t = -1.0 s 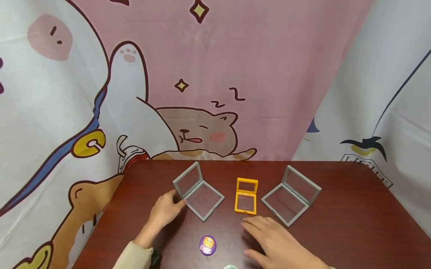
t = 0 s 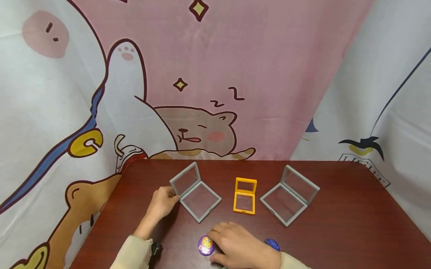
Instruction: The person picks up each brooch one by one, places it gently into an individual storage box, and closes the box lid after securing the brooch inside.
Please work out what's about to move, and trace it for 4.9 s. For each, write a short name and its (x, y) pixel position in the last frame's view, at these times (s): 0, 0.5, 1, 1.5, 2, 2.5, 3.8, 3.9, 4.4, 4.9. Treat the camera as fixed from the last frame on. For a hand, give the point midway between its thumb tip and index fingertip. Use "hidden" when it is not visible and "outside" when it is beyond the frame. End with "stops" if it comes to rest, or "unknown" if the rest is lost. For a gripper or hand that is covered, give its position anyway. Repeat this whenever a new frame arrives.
gray hinged display box: (197, 195) (194, 199) (194, 199) (196, 202) (197, 205) (197, 211) (201, 214) stops
purple and yellow round brooch: (206, 245) (205, 246) (204, 248) (206, 250) (208, 239) (205, 226) (204, 220) stops
left hand: (183, 197) (180, 202) (180, 203) (181, 205) (183, 206) (187, 205) (192, 203) stops
right hand: (212, 250) (209, 252) (211, 254) (215, 255) (212, 242) (208, 230) (208, 223) (208, 223) (207, 221) (217, 196)

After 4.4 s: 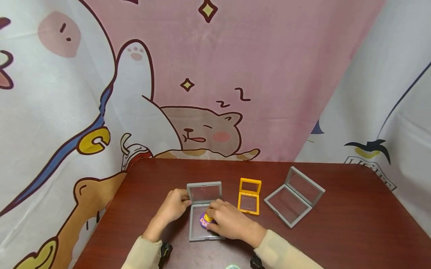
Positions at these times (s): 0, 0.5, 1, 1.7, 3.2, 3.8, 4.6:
gray hinged display box: (205, 212) (206, 213) (206, 213) (207, 216) (205, 220) stops
left hand: (197, 201) (196, 199) (196, 194) (196, 197) (193, 229) (191, 238) (191, 241)
right hand: (211, 221) (222, 196) (223, 187) (224, 195) (222, 228) (224, 239) (224, 242)

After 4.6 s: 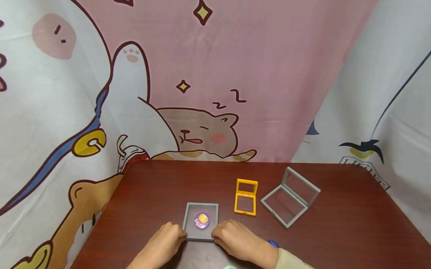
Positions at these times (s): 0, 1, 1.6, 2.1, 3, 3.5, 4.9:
pale green round brooch: (230, 267) (230, 267) (230, 267) (231, 266) (234, 263) (243, 250) (256, 209)
left hand: (188, 242) (189, 242) (189, 241) (189, 242) (197, 227) (218, 206) (237, 207)
right hand: (221, 242) (221, 246) (226, 267) outside outside (244, 256) (258, 213)

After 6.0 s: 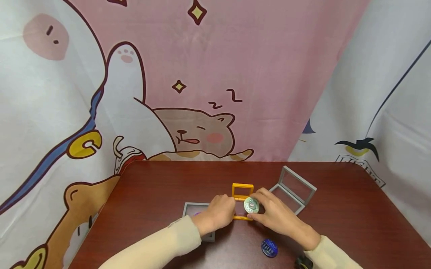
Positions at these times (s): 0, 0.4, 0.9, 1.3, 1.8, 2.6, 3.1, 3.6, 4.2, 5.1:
small orange display box: (242, 202) (243, 205) (242, 206) (242, 206) (242, 205) (243, 206) (242, 206) (242, 207) (242, 211) (242, 213)
pale green round brooch: (251, 205) (248, 207) (244, 210) stops
left hand: (235, 213) (236, 217) (235, 220) (235, 219) (235, 219) (235, 219) (235, 219) (235, 219) (233, 219) (237, 224)
right hand: (253, 208) (251, 210) (245, 214) (245, 215) (243, 215) (252, 203) (253, 192) (254, 195) (255, 207) (255, 219)

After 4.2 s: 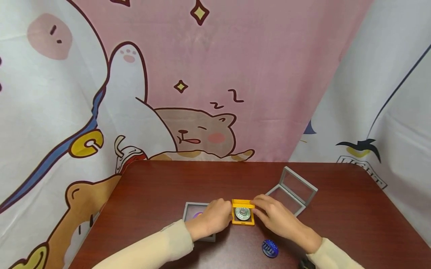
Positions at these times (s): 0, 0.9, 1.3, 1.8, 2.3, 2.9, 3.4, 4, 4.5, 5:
dark blue round brooch: (270, 249) (270, 249) (270, 249) (270, 249) (270, 249) (270, 249) (270, 249) (270, 249) (274, 250) (283, 249)
left hand: (234, 219) (238, 224) (237, 224) (237, 223) (237, 224) (238, 223) (238, 224) (238, 224) (241, 214) (264, 201)
right hand: (256, 208) (255, 220) (255, 224) (255, 226) (255, 228) (264, 230) (272, 252) (271, 253) (272, 251) (280, 251)

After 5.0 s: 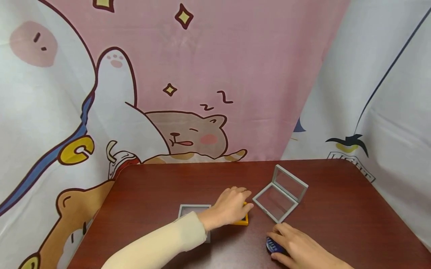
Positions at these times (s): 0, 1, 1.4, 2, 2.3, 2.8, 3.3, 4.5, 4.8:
gray hinged display box: (280, 196) (280, 196) (282, 197) (284, 200) (285, 204) (285, 207) (285, 210) stops
dark blue round brooch: (275, 246) (287, 232) (289, 228) (293, 221) (293, 216) (289, 211) (286, 212) (281, 217) (281, 217)
left hand: (257, 200) (260, 198) (263, 200) (263, 206) (265, 212) (267, 220) (269, 226) stops
right hand: (272, 248) (287, 233) (289, 231) (293, 221) (294, 216) (290, 211) (287, 212) (292, 206) (302, 192)

